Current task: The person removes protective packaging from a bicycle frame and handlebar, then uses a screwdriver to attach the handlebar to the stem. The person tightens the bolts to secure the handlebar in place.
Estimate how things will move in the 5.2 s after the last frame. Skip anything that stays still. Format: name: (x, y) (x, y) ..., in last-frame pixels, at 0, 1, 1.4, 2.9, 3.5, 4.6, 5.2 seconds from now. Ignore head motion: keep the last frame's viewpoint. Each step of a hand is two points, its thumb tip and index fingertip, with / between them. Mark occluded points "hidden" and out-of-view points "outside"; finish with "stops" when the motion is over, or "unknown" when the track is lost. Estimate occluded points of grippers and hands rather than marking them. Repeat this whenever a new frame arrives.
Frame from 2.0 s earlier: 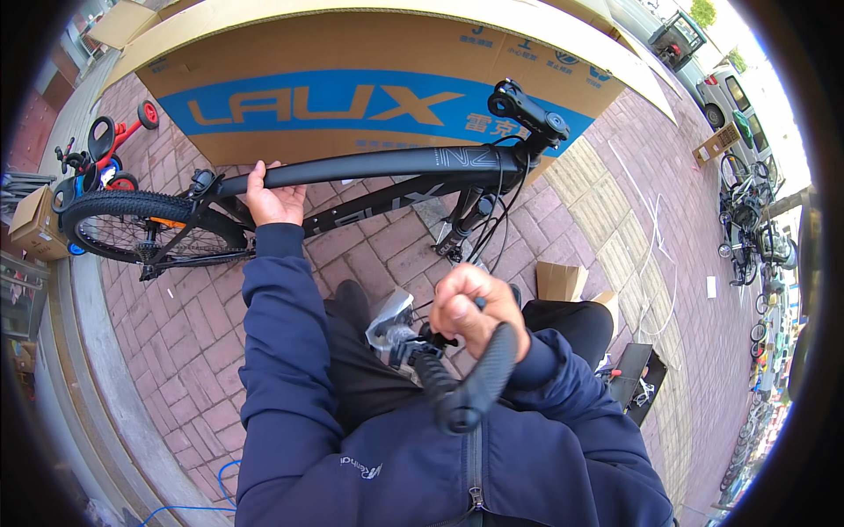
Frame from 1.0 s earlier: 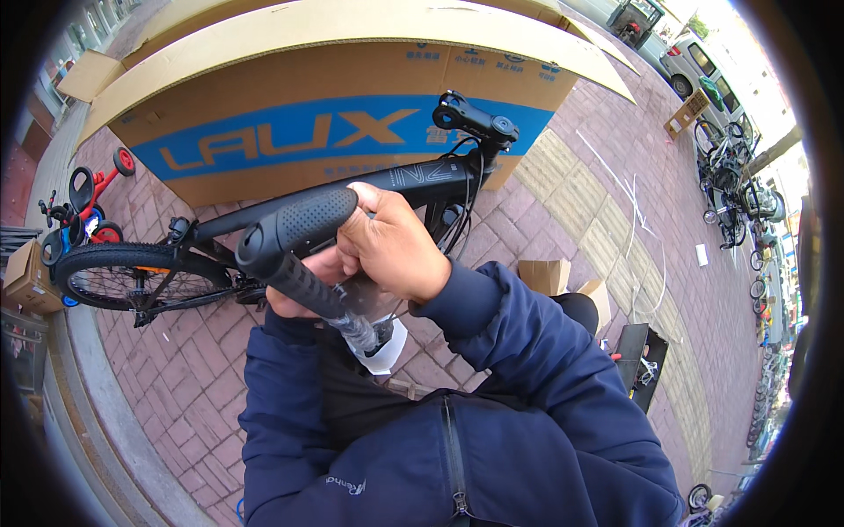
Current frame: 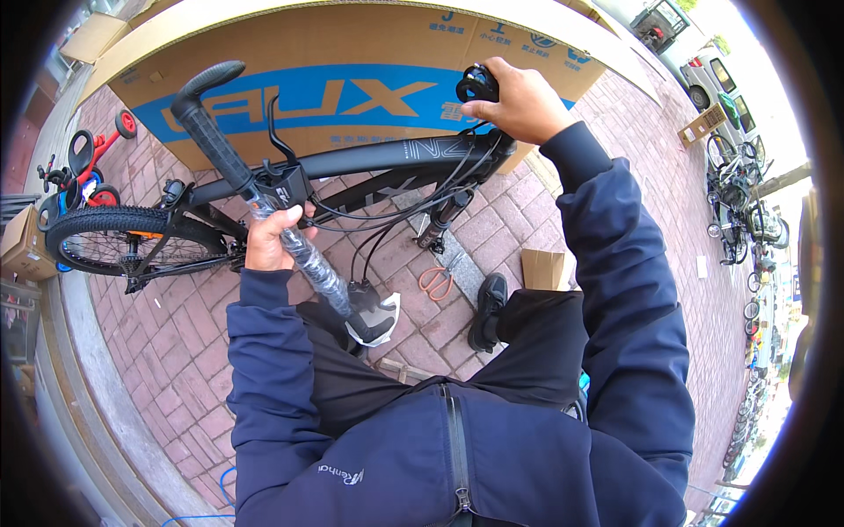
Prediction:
black bicycle frame: (340, 162) (345, 152) (340, 149) (309, 168) (300, 169) (309, 170) (309, 170)
black handlebar: (298, 248) (304, 228) (312, 213) (269, 226) (271, 228) (277, 238) (275, 249)
white foam sleeve: (377, 320) (386, 298) (391, 290) (376, 282) (373, 290) (383, 292) (437, 328)
clear plastic wrap strip: (314, 266) (319, 242) (329, 227) (289, 238) (291, 242) (295, 247) (293, 260)
left hand: (291, 208)/(297, 194) (286, 191)/(292, 173) (294, 181)/(298, 164) (249, 206)/(253, 185) (254, 204)/(260, 184) (214, 193)/(231, 180) (202, 192)/(235, 181)
right hand: (464, 106)/(490, 73) (467, 112)/(484, 99) (506, 102)/(521, 103) (500, 139)/(496, 99) (504, 138)/(504, 103) (533, 164)/(541, 147) (453, 322)/(452, 323)

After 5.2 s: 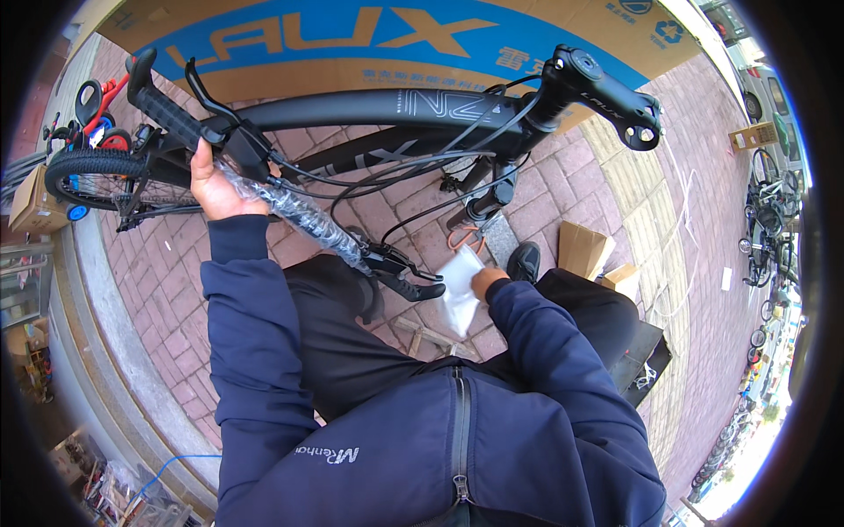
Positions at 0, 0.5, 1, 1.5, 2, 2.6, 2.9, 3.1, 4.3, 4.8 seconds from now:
black bicycle frame: (324, 108) (324, 108) (324, 108) (324, 108) (324, 108) (313, 106) (329, 98) (328, 102) (319, 110) (299, 110)
black handlebar: (282, 204) (293, 200) (294, 199) (290, 198) (291, 196) (297, 199) (295, 212) (313, 217) (342, 207) (337, 191)
white foam sleeve: (459, 290) (744, 189) outside hidden hidden hidden hidden hidden hidden hidden
clear plastic wrap strip: (303, 217) (314, 215) (314, 215) (309, 215) (309, 211) (318, 215) (314, 229) (323, 233) (347, 223) (342, 238)
left hand: (195, 142)/(236, 125) (218, 142)/(243, 129) (230, 141)/(249, 126) (232, 142)/(246, 128) (242, 135)/(258, 126) (253, 145)/(268, 129) (261, 172)/(289, 140) (296, 177)/(318, 126) (337, 138)/(338, 93) (345, 120)/(342, 104)
right hand: (478, 286)/(476, 287) (779, 270)/(769, 225) unknown

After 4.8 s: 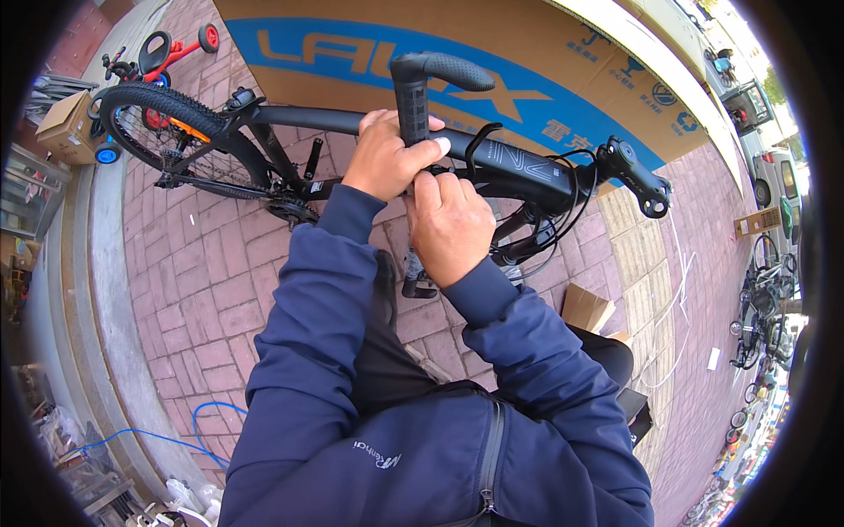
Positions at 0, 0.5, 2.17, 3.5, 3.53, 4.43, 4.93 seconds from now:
black bicycle frame: (390, 129) (394, 129) (407, 131) (404, 156) (404, 156) (400, 164) (402, 163)
clear plastic wrap strip: (413, 244) (413, 217) (603, 204) (632, 101) (632, 107) (648, 34) (645, 27)
left hand: (441, 148)/(435, 135) (443, 150)/(438, 133) (441, 152)/(437, 130) (426, 168)/(425, 137) (426, 169)/(424, 139) stops
right hand: (420, 201)/(423, 195) (417, 226)/(420, 225) unknown

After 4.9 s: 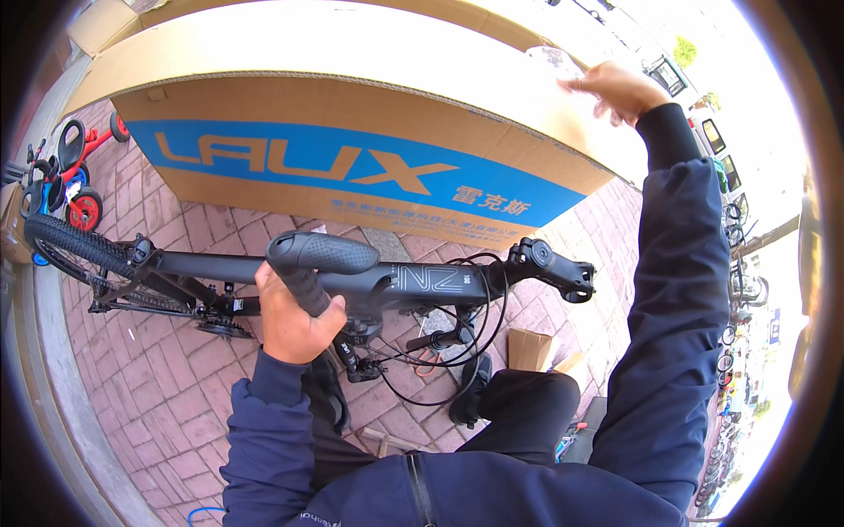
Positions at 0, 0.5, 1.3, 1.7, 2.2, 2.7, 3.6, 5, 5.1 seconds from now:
black bicycle frame: (314, 275) (313, 275) (315, 274) (314, 275) (320, 265) (324, 265) (304, 260) stops
black handlebar: (340, 343) (339, 340) (338, 340) (340, 338) (341, 343) (342, 344) (340, 369) (348, 355) (349, 356)
clear plastic wrap strip: (557, 66) (562, 73) (569, 84) hidden hidden hidden hidden hidden hidden
left hand: (335, 307)/(325, 267) (334, 304)/(324, 272) (333, 306)/(327, 273) (334, 303)/(324, 269) (329, 288)/(324, 259) (321, 291)/(321, 254) (249, 334)/(256, 294) (241, 244)/(264, 234) (241, 244)/(263, 234)
right hand: (571, 74)/(592, 93) (563, 69)/(582, 71) (562, 62)/(567, 68) (591, 35)/(587, 27) (509, 345)/(506, 337) (553, 324)/(554, 315) (531, 258)/(556, 249) (351, 371)/(367, 345) (349, 363)/(367, 342)

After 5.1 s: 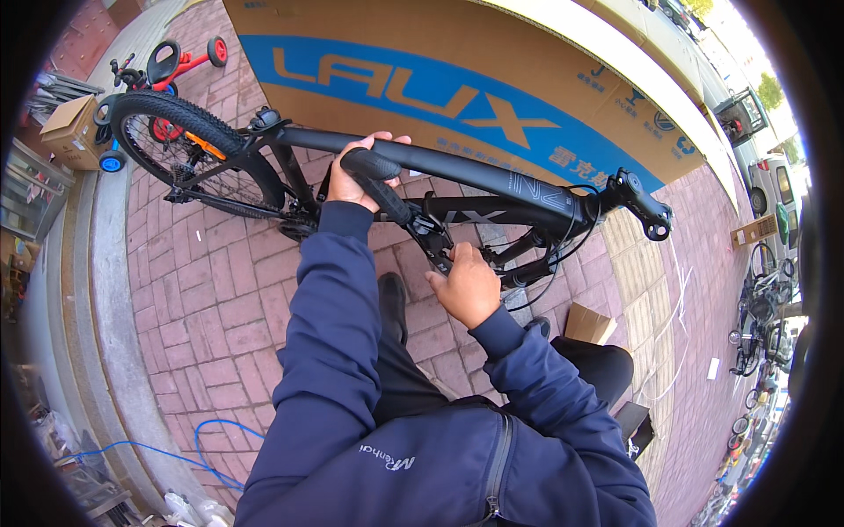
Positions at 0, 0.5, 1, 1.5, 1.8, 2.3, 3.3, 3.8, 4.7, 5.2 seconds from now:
black bicycle frame: (425, 161) (429, 161) (427, 165) (433, 163) (431, 161) (433, 161) (479, 172) (452, 170) (465, 169) (467, 171)
black handlebar: (440, 263) (439, 258) (429, 296) (441, 363) (454, 301) (524, 327) (492, 390) (709, 227) (731, 276) (700, 313)
left hand: (365, 137)/(387, 134) (360, 137)/(381, 134) (352, 138)/(373, 133) (357, 137)/(372, 133) (354, 135)/(370, 130) (339, 134)/(364, 131) (592, 177)/(579, 149) (580, 177)/(578, 160) (556, 184)/(556, 190) (570, 227)/(560, 225)
right hand: (435, 276)/(457, 259) (425, 299)/(450, 265) (422, 304)/(434, 294) (417, 370)/(434, 347) (425, 307)/(454, 278) (510, 348)/(521, 317) (480, 398)/(495, 366) (701, 233)/(685, 228) (745, 233)/(726, 230) (708, 288)/(695, 289)

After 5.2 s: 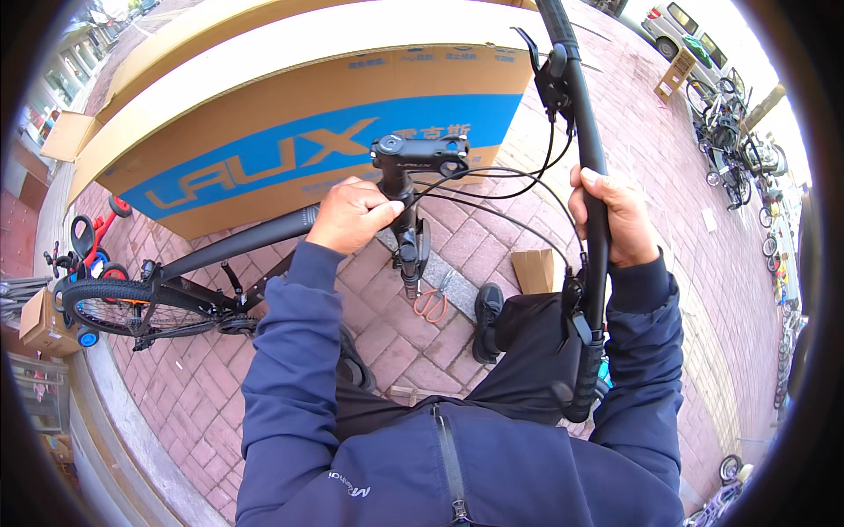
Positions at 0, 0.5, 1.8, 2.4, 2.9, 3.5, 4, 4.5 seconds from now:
black handlebar: (596, 204) (594, 234) (570, 268) (580, 260) (580, 249) stops
left hand: (397, 211)/(392, 214) (399, 242)/(407, 225) (191, 247)/(199, 246) (182, 249)/(197, 243) (186, 248)/(200, 253) (186, 245)/(200, 247) (188, 240)/(202, 241) (190, 238)/(203, 239)
right hand: (587, 171)/(574, 182) (599, 207)/(584, 211) (566, 233)/(554, 246) (575, 232)/(564, 244) (576, 227)/(566, 239) stops

